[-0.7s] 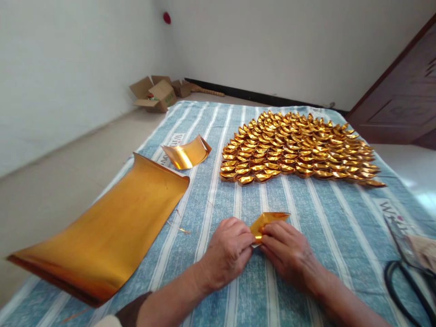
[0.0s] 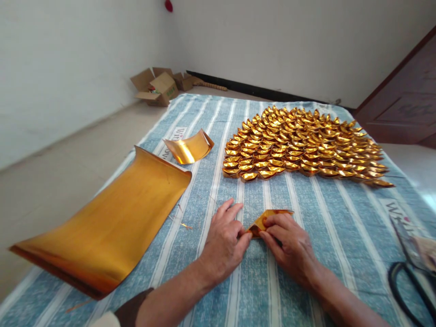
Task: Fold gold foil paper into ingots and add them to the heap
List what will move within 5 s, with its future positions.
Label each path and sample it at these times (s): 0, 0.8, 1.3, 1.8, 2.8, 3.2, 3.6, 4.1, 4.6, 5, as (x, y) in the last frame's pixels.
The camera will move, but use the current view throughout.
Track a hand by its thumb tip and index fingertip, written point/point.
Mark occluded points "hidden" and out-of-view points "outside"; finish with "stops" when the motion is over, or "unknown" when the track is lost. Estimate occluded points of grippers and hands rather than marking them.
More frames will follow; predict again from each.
left hand: (246, 232)/(243, 240) (271, 286)/(266, 248) (276, 290)/(266, 248) (276, 290)/(266, 248) (268, 287)/(266, 249) (267, 286)/(266, 247) (266, 287)/(265, 243) (266, 285)/(265, 243) (266, 284)/(262, 242) (262, 282)/(256, 243)

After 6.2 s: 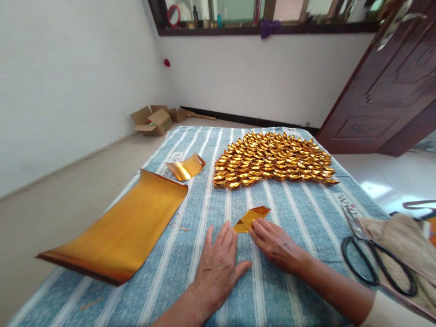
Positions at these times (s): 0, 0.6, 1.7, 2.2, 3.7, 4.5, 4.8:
left hand: (251, 261)/(240, 235) (245, 243)/(241, 236) (241, 224)/(244, 228) (237, 226)/(245, 217) (240, 224)/(238, 234) stops
right hand: (255, 238)/(249, 236) (260, 237)/(256, 237) (262, 214)/(261, 220) (262, 215)/(262, 217) (257, 223)/(252, 223) stops

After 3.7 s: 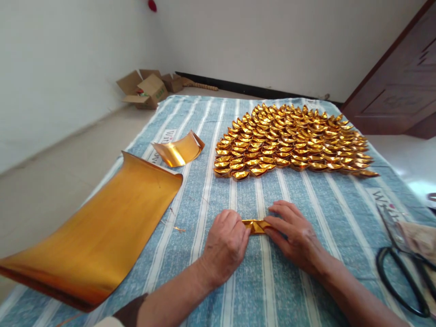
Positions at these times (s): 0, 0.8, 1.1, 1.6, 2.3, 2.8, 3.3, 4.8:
left hand: (247, 227)/(245, 237) (247, 227)/(245, 239) (247, 227)/(245, 238) (248, 227)/(245, 238) (250, 228)/(255, 227) (250, 227)/(255, 229) (240, 228)/(247, 230) (252, 228)/(259, 224)

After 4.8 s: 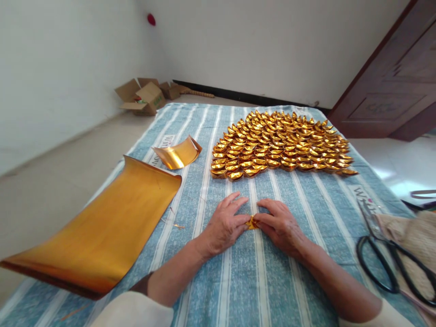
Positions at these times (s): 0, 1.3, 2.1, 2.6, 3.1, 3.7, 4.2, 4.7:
small folded gold foil piece: (251, 223) (253, 221) (252, 221) (248, 222) (251, 221) (264, 209) (249, 224) (247, 228)
left hand: (246, 224)/(252, 220) (244, 225)/(252, 221) (240, 226)/(252, 220) (234, 229)/(248, 217) (246, 219)/(245, 219) (253, 207)/(252, 213) (248, 227)/(248, 228) (247, 228)/(249, 223)
right hand: (259, 221)/(254, 221) (260, 221)/(255, 221) (262, 220)/(262, 220) (261, 219)/(260, 218) (261, 221)/(260, 216) (269, 213)/(268, 211) (256, 241)/(248, 241) (255, 238)/(249, 236)

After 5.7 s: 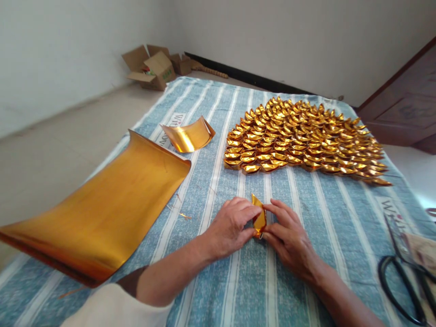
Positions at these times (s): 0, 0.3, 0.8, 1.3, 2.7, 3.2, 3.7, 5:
left hand: (257, 231)/(261, 219) (256, 229)/(263, 217) (261, 230)/(263, 216) (256, 229)/(263, 217) (255, 221)/(261, 214) (255, 221)/(262, 214) (254, 219)/(262, 213) (252, 219)/(261, 215)
right hand: (265, 231)/(261, 233) (264, 231)/(261, 232) (262, 235)/(256, 237) (259, 228)/(261, 234) (259, 225)/(262, 233) (259, 225)/(262, 232) (260, 225)/(262, 231) (260, 230)/(265, 233)

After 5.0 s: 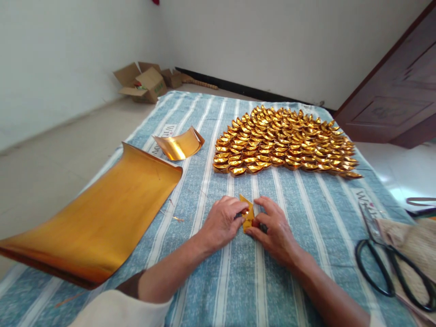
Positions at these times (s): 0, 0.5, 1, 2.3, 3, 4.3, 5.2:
small folded gold foil piece: (248, 215) (249, 216) (248, 215) (233, 205) (222, 193) stops
left hand: (242, 217)/(250, 213) (242, 219)/(249, 214) (242, 219)/(249, 214) (234, 200)/(238, 206) (223, 194)/(227, 197) (228, 197)/(230, 202) (226, 195)/(229, 197)
right hand: (250, 228)/(255, 230) (254, 229)/(258, 231) (246, 230)/(255, 229) (236, 222)/(241, 227) (228, 204)/(230, 210) (226, 208)/(227, 212) (229, 205)/(234, 210)

